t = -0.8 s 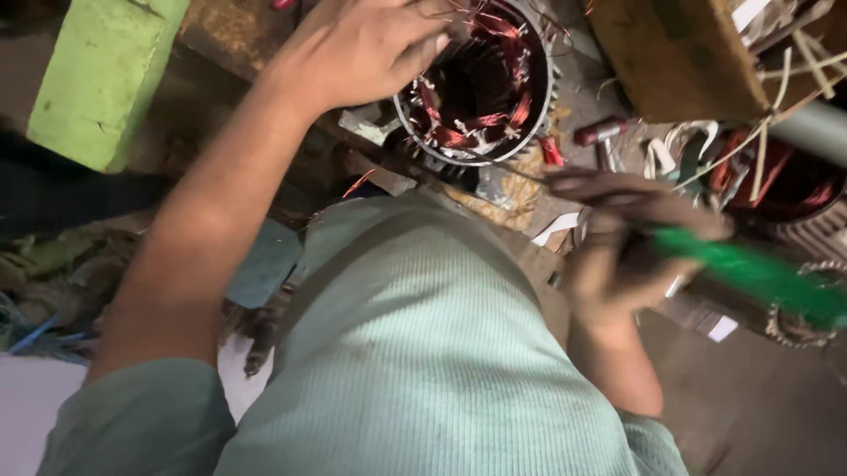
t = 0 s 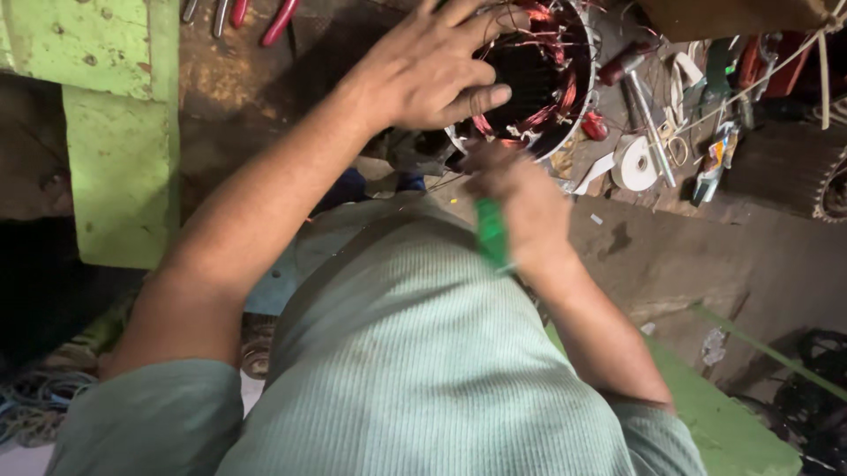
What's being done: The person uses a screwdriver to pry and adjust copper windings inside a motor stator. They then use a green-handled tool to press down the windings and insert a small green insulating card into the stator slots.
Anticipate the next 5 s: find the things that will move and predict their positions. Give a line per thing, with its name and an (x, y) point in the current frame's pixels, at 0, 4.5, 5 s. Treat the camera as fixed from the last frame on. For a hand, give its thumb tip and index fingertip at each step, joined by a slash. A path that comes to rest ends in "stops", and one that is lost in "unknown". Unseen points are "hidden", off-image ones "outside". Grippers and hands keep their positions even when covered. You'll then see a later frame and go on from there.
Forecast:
motor stator with copper windings: (523, 77) hidden (506, 74)
green-handled screwdriver: (491, 218) (793, 124) (793, 124)
right hand: (462, 185)/(471, 179) (614, 46)/outside (630, 30)/outside

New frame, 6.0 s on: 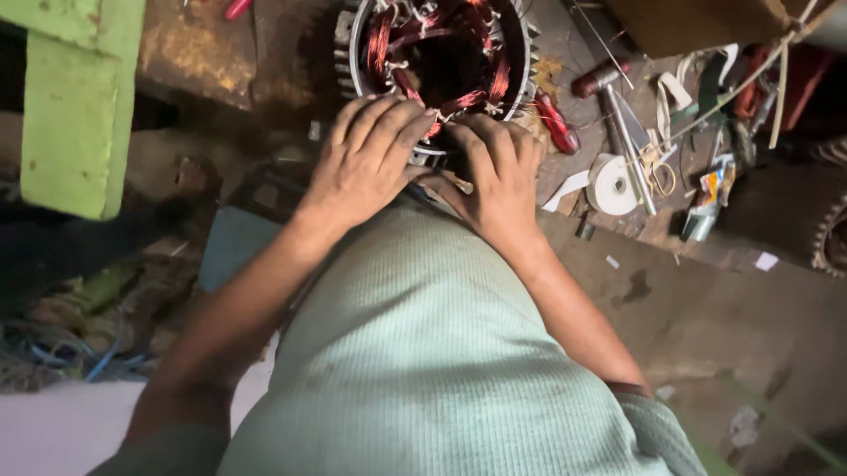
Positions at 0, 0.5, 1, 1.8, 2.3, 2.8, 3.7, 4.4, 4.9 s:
motor stator with copper windings: (439, 69) (438, 66) (436, 62) (451, 74) (451, 74) (442, 59) (442, 44) (440, 57) (433, 54)
narrow green insulating strip: (711, 90) (711, 90) (732, 131) (608, 211) (505, 201) (428, 117) (411, 101) (466, 121) (484, 110)
left hand: (422, 171)/(425, 114) (420, 174)/(425, 141) (400, 179)/(407, 147) (547, 247)/(559, 186) (462, 222)/(473, 206) (380, 113)/(394, 101) (382, 104)/(398, 84) (415, 137)/(432, 111) (433, 150)/(449, 120)
right hand: (426, 180)/(454, 124) (424, 185)/(453, 133) (749, 123)/(764, 126) (683, 221)/(671, 211) (526, 208)/(524, 194) (483, 146)/(460, 113) (472, 159)/(447, 125) (522, 128)/(504, 103) (528, 102)/(505, 84)

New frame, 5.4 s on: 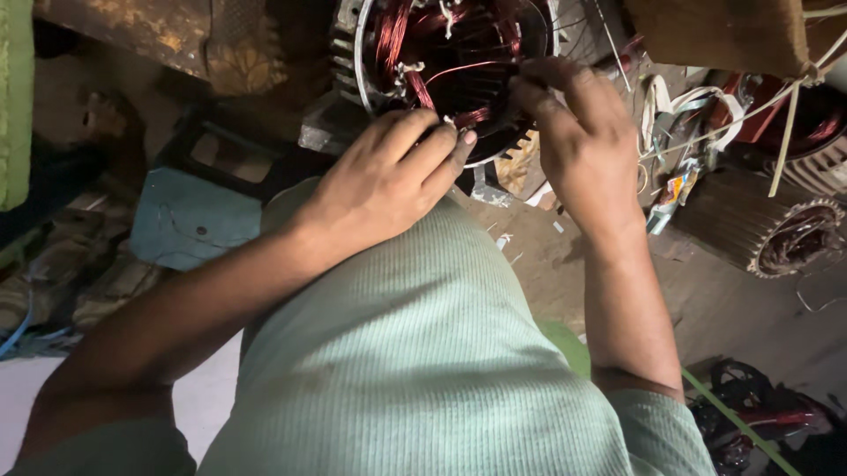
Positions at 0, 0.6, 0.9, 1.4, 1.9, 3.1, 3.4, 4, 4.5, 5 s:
left hand: (437, 173)/(463, 134) (450, 180)/(467, 142) (445, 175)/(468, 136) (445, 174)/(468, 135) (443, 170)/(467, 130) (442, 177)/(462, 137) (447, 173)/(468, 131) (408, 186)/(420, 168) (423, 178)/(443, 149) (421, 172)/(442, 142)
right hand: (548, 109)/(529, 87) (516, 93)/(534, 102) (523, 86)/(539, 89) (538, 77)/(558, 58) (529, 24)/(535, 10) (522, 26)/outside (553, 19)/outside (492, 156)/(490, 137) (481, 160)/(473, 142) (448, 132)/(456, 116)

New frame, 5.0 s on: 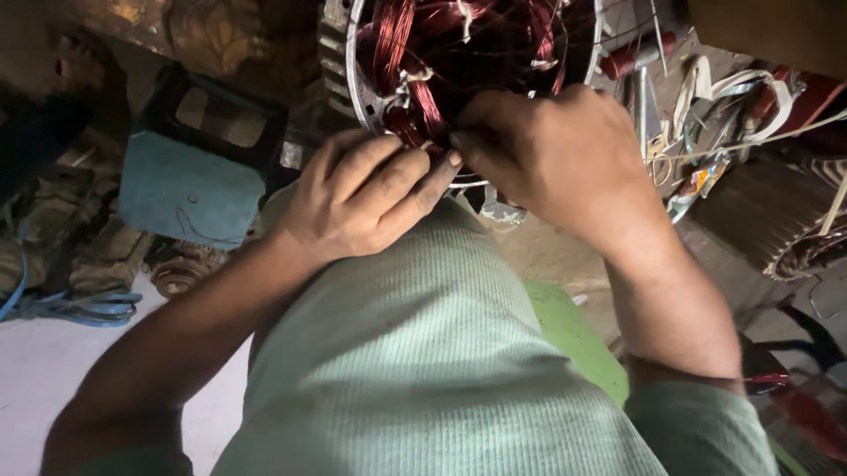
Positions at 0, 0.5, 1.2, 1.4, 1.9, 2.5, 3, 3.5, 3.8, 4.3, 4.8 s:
motor stator with copper windings: (471, 69) (473, 68) (472, 42) (465, 38) (487, 61) (511, 57) (470, 67) (477, 83) stops
green printed insulating card: hidden hidden hidden hidden hidden hidden hidden (698, 239) (714, 234) (587, 225) (608, 254)
white and blue paper card: hidden hidden hidden hidden hidden hidden hidden (669, 202) (670, 177) (525, 131) (638, 59)
left hand: (426, 184)/(451, 151) (434, 189)/(454, 152) (427, 196)/(451, 147) (420, 196)/(447, 144) (420, 194)/(448, 145) (424, 183)/(456, 141) (411, 186)/(450, 167) (317, 244)/(337, 216) (457, 277)/(470, 260) (592, 247)/(576, 207) (597, 261)/(586, 221)
right hand: (459, 140)/(470, 119) (503, 140)/(499, 114) (613, 156)/(653, 116) (607, 147)/(686, 68) (580, 74)/(591, 14) (603, 55)/(598, 58) (632, 200)/(654, 164) (667, 223)/(700, 231) (706, 232)/(725, 218) (595, 223)/(590, 207) (638, 210)/(638, 195)

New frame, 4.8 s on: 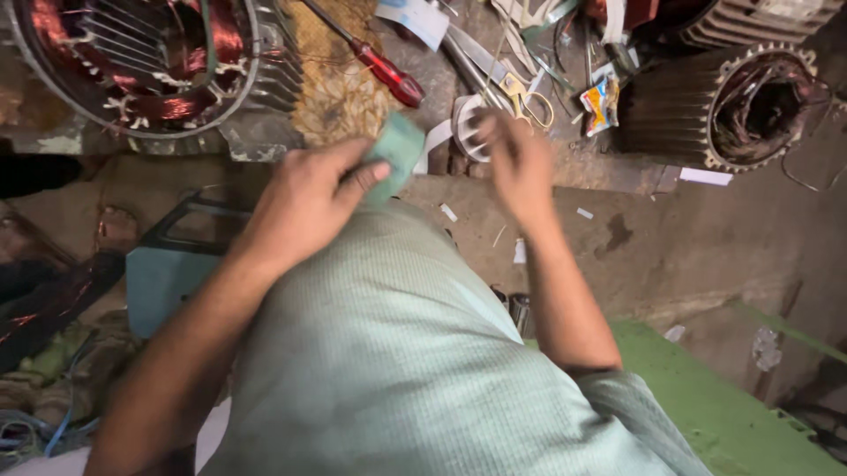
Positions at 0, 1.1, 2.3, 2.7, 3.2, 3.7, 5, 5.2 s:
green printed insulating card: (393, 156) outside (342, 56) (294, 149) (167, 149) (90, 43) (123, 85) hidden
gold-handled scissors: (511, 85) (427, 157) (409, 111) (433, 74) (421, 76) stops
left hand: (387, 168)/(378, 140) (290, 41)/outside (346, 85)/(319, 22) (291, 182)/(296, 171) (173, 162)/(164, 146) (25, 48)/outside (77, 89)/(90, 77) (75, 78)/(86, 68)
right hand: (482, 133)/(480, 121) (459, 230)/(428, 208) (400, 162)/(413, 173) (433, 88)/(441, 68) (223, 155)/(209, 137) (178, 91)/(170, 74) (186, 122)/(138, 85) (168, 116)/(142, 86)

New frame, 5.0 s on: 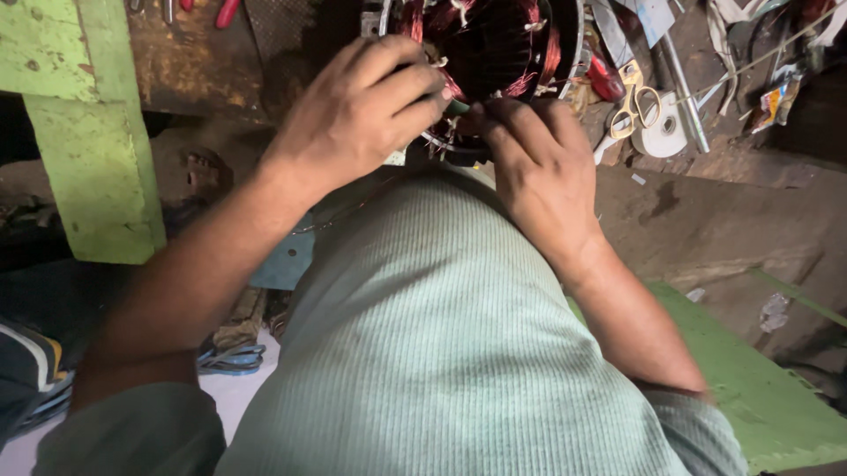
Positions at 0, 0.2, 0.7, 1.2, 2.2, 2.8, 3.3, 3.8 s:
motor stator with copper windings: (483, 63) (483, 57) (484, 62) (485, 56) (480, 29) (472, 37) stops
left hand: (415, 109)/(429, 98) (421, 100)/(434, 92) (429, 95)/(426, 92) (434, 86)/(419, 90) (457, 102)/(436, 62) (443, 102)/(412, 35) (387, 139)/(341, 100) (331, 141)/(290, 127)
right hand: (498, 142)/(477, 110) (484, 136)/(483, 112) (482, 134)/(479, 114) (481, 132)/(482, 111) (477, 126)/(469, 104) (580, 139)/(596, 113) (706, 121)/(737, 106) outside

